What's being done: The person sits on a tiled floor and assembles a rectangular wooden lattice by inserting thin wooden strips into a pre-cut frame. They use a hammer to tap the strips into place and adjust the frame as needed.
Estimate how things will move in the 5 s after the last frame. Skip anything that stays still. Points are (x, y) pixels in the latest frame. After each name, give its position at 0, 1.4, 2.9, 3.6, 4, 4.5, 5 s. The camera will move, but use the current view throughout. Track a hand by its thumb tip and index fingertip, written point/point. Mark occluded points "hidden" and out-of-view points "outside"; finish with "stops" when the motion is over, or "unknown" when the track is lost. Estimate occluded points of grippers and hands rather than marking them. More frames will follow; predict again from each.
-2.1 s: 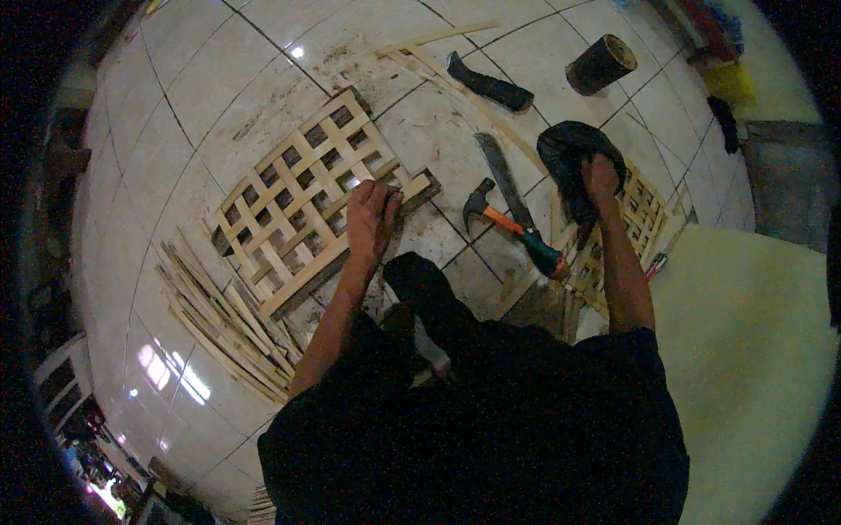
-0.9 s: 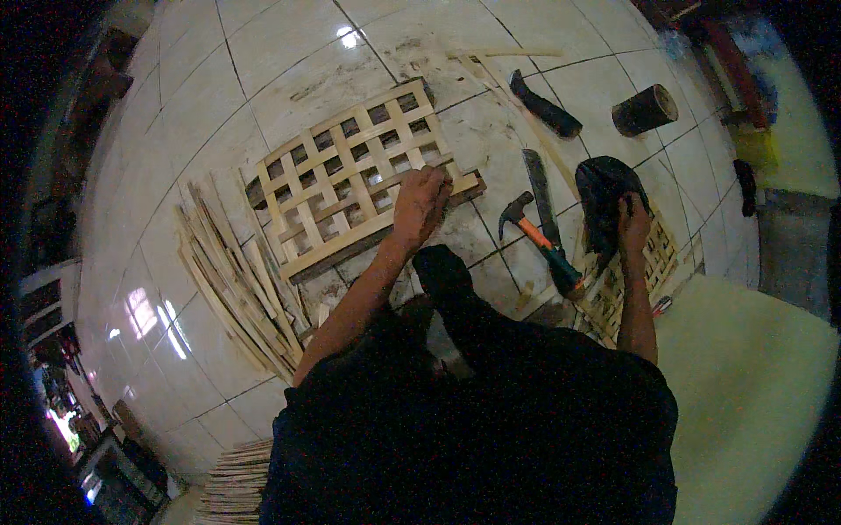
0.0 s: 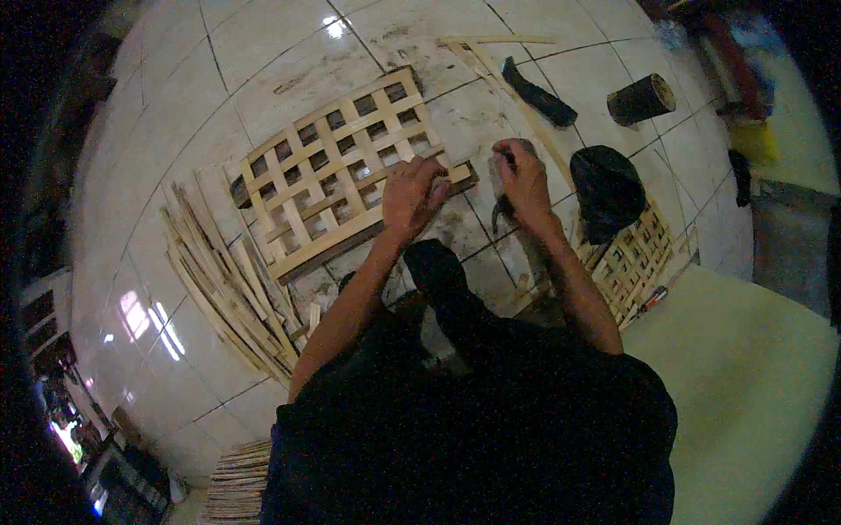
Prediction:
claw hammer with orange and green handle: (505, 214) hidden (509, 217) (492, 205) (491, 205) (481, 196) (488, 198)
right hand: (498, 158)/(498, 149) (470, 170)/(471, 164) (512, 235)/(513, 231) (492, 216)/(497, 212) (488, 215)/(493, 208) (479, 212)/(486, 204) (489, 216)/(495, 205)

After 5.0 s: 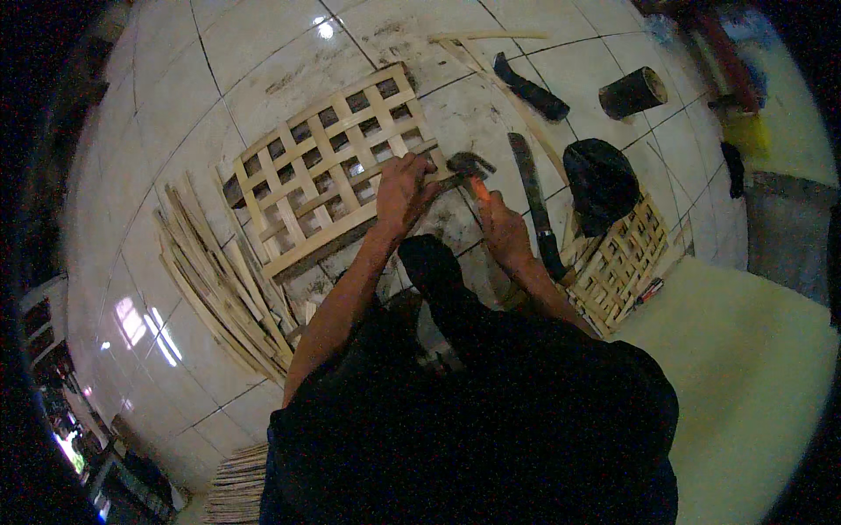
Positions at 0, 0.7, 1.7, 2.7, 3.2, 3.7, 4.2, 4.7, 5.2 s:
claw hammer with orange and green handle: (481, 192) (507, 213) (502, 214) (502, 214) (502, 214) (502, 214) (502, 214) (506, 214) (509, 215)
left hand: (433, 185)/(427, 168) (379, 214)/(379, 193) (398, 244)/(408, 242) (292, 274)/(279, 261) (279, 268)/(272, 261) (280, 268)/(274, 263) (279, 266)/(273, 261) (275, 274)/(269, 269) (288, 262)/(282, 257)
right hand: (482, 209)/(488, 199) (505, 241)/(502, 227) (411, 233)/(412, 215) (350, 247)/(320, 235) (337, 241)/(320, 232) (323, 244)/(314, 232) (318, 246)/(313, 233) (439, 196)/(439, 175) (515, 221)/(517, 209)

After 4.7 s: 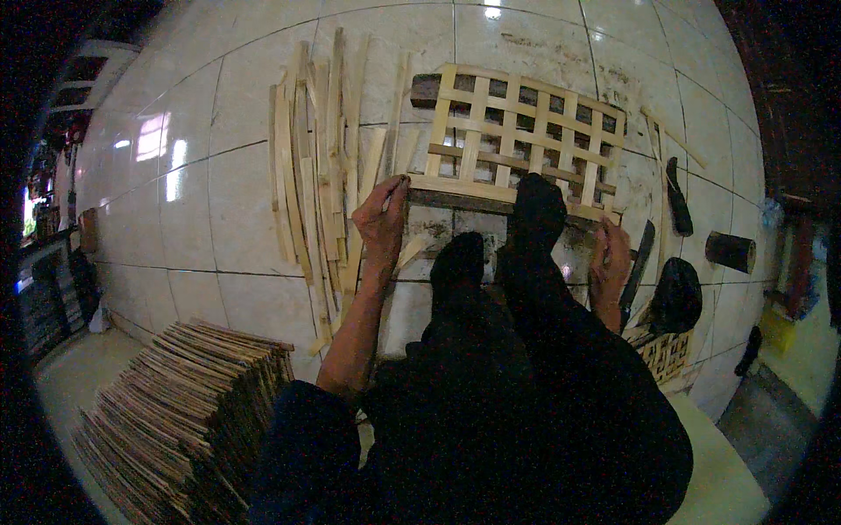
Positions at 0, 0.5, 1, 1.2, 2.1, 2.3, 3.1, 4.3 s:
claw hammer with orange and green handle: (613, 278) (613, 280) (535, 208) (485, 200) (483, 197) (468, 185) (475, 184) (606, 306)
left hand: (407, 188)/(403, 179) (427, 186)/(425, 178) (430, 187)/(427, 180) (431, 186)/(427, 180) (418, 176)/(410, 155) (416, 176)/(410, 156) (414, 176)/(413, 158) (400, 146)/(399, 150)
right hand: (592, 232)/(599, 216) (609, 287)/(613, 279) (544, 226)/(544, 214) (494, 215)/(498, 208) (491, 210)/(495, 201) (483, 202)/(484, 191) (480, 201)/(489, 193) (603, 316)/(609, 314)

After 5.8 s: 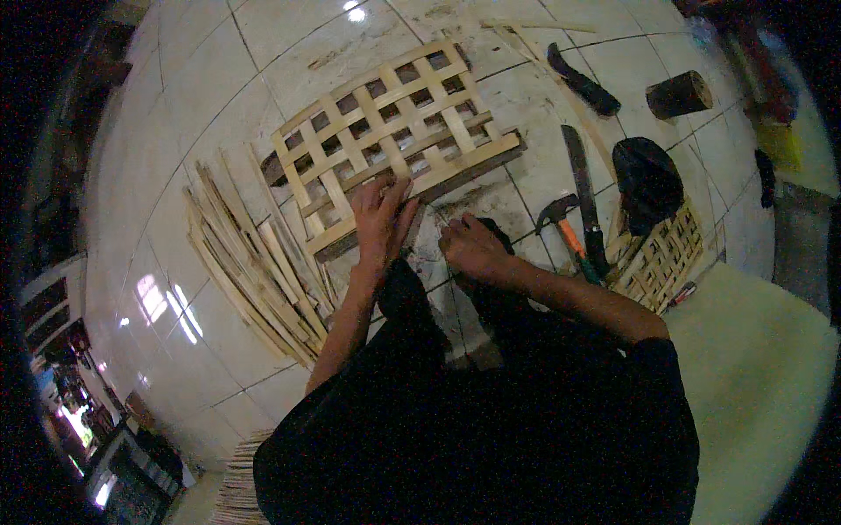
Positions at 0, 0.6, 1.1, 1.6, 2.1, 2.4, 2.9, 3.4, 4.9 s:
claw hammer with orange and green handle: (570, 236) (570, 236) (570, 236) (570, 236) (567, 232) (567, 236) (495, 203) (490, 195) (528, 191)
left hand: (411, 204)/(403, 182) (454, 261)/(462, 243) (422, 266)/(420, 246) (463, 246)/(465, 237) (438, 192)/(437, 180) (440, 181)/(438, 172) (441, 179)/(436, 170) (441, 180)/(438, 170) (414, 225)/(409, 209)
right hand: (458, 252)/(451, 241) (460, 247)/(464, 244) (476, 226)/(477, 221) (474, 233)/(476, 230) (568, 241)/(574, 226) (567, 249)/(573, 236) (497, 218)/(501, 207) (492, 210)/(500, 206) (526, 206)/(528, 207)

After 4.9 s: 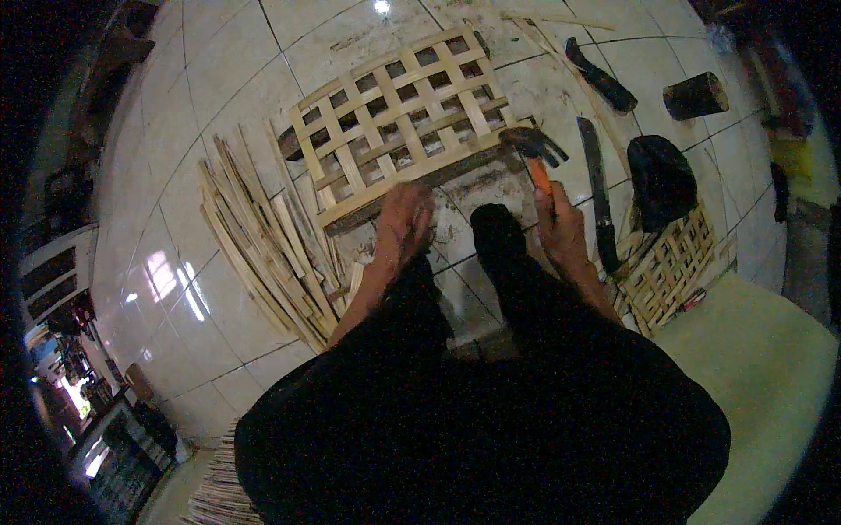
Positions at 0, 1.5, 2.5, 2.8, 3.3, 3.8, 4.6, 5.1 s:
claw hammer with orange and green handle: (540, 175) (451, 193) (451, 182) (441, 190) (415, 205) (409, 197) (395, 200) (443, 191)
left hand: (426, 206)/(422, 190) (449, 213)/(443, 199) (391, 188)/(385, 182) (394, 187)/(386, 181) (399, 189)/(390, 184) (375, 181)/(356, 158) (380, 185)/(354, 161) (374, 182)/(352, 157)
right hand: (539, 191)/(540, 194) (460, 212)/(465, 201) (463, 200)/(465, 193) (455, 206)/(461, 200) (446, 212)/(458, 202) (450, 205)/(462, 201) (447, 211)/(446, 192) (463, 197)/(472, 188)

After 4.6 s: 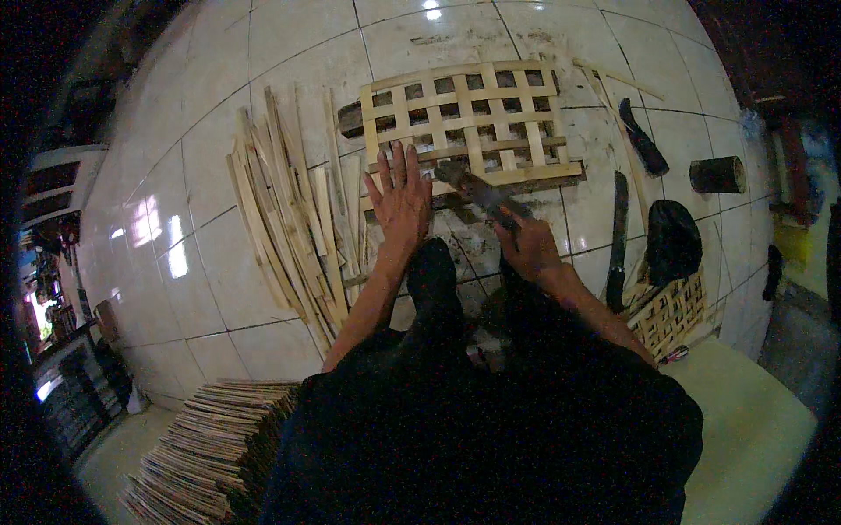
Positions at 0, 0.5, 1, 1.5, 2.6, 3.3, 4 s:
claw hammer with orange and green handle: (491, 203) (526, 209) (627, 288) (617, 275) stops
machete with black handle: (619, 240) (619, 240) (619, 240) (588, 229) (566, 228) (563, 223) (518, 227)
large woven wooden lattice: (464, 133) (464, 133) (464, 133) (464, 133) (477, 126) (473, 125) (470, 107)
left hand: (426, 182)/(409, 151) (418, 176)/(406, 147) (443, 184)/(452, 161) (485, 175)/(485, 149) (505, 175)/(500, 152) (501, 168)/(496, 153) (435, 166)/(449, 141)
right hand: (494, 223)/(495, 206) (507, 215)/(515, 208) (600, 265)/(618, 259) (577, 286)/(597, 278) (554, 284)/(573, 276) (553, 281)/(566, 275) (540, 286)/(548, 270)

